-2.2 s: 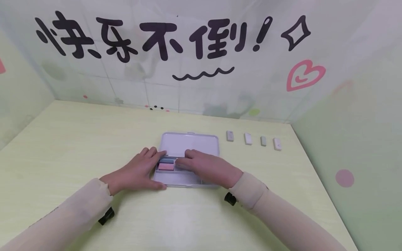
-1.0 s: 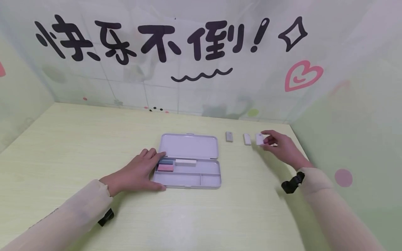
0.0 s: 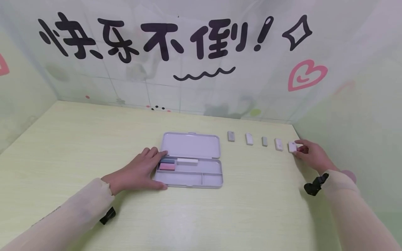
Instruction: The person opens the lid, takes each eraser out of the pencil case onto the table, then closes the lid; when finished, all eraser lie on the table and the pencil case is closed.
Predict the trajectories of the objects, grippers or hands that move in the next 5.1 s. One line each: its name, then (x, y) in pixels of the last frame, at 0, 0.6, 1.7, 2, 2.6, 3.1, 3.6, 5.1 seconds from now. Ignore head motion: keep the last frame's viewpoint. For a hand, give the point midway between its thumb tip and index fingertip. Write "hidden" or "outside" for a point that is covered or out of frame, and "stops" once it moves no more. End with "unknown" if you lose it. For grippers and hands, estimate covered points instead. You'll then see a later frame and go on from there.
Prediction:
long white eraser: (188, 160) (188, 160) (188, 160) (188, 160) (188, 160) (186, 162) (185, 163) (229, 153)
right hand: (297, 148) (298, 149) (269, 134) (230, 145) (189, 163) (186, 164) (187, 166) (231, 154)

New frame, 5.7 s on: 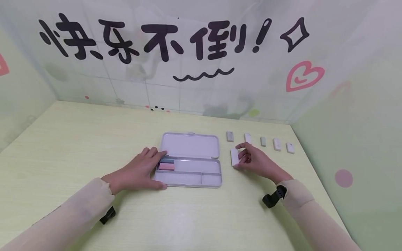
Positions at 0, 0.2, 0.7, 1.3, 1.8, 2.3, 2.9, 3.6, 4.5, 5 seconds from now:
pink eraser: (166, 167) (166, 167) (166, 167) (166, 167) (166, 167) hidden hidden (196, 154) (248, 156) (253, 160)
right hand: (237, 158) (237, 159) (238, 159) (213, 156) (172, 167) (165, 170) (166, 170) (199, 156) (252, 157) (257, 162)

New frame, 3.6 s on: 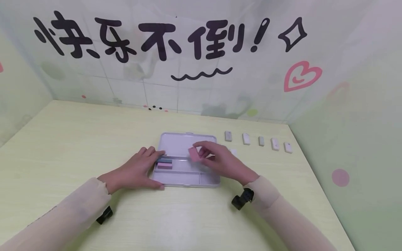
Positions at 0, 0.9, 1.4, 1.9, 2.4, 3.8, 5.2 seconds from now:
pink eraser: (194, 154) (247, 156) (251, 160) stops
blue eraser: (165, 160) (165, 160) (165, 160) (165, 160) (165, 160) hidden (181, 158)
right hand: (197, 156) (250, 156) (255, 161) (254, 161) (255, 157) (166, 164) (183, 160)

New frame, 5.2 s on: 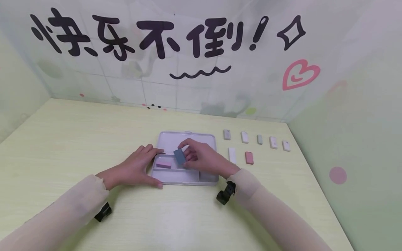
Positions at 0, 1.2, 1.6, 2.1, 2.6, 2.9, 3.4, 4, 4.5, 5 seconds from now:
blue eraser: (180, 157) (259, 153) (263, 159) stops
right hand: (182, 159) (262, 155) (267, 161) (267, 163) (267, 162) (268, 162) (252, 149) (193, 156) (167, 163) (161, 166)

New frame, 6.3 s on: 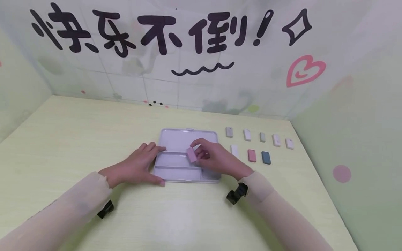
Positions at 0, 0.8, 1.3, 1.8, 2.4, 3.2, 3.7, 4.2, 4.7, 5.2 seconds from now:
light purple eraser: (192, 155) (242, 153) (276, 156) (281, 160) (282, 161) stops
right hand: (194, 157) (247, 155) (280, 158) (286, 162) (287, 165) (247, 140) (214, 129) stops

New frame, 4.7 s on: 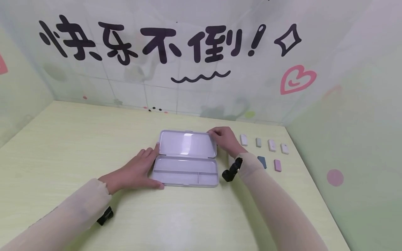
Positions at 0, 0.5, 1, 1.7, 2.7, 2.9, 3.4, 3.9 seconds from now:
lavender pencil case: (187, 160) (187, 159) (187, 164) (185, 171) (185, 172) (185, 172) (182, 163) (182, 158)
left hand: (162, 166) (160, 164) (162, 167) (165, 167) (167, 173) (167, 174) (165, 163) (164, 158)
right hand: (209, 133) (210, 133) (211, 149) (204, 179) (206, 176) (206, 176) (202, 166) (201, 161)

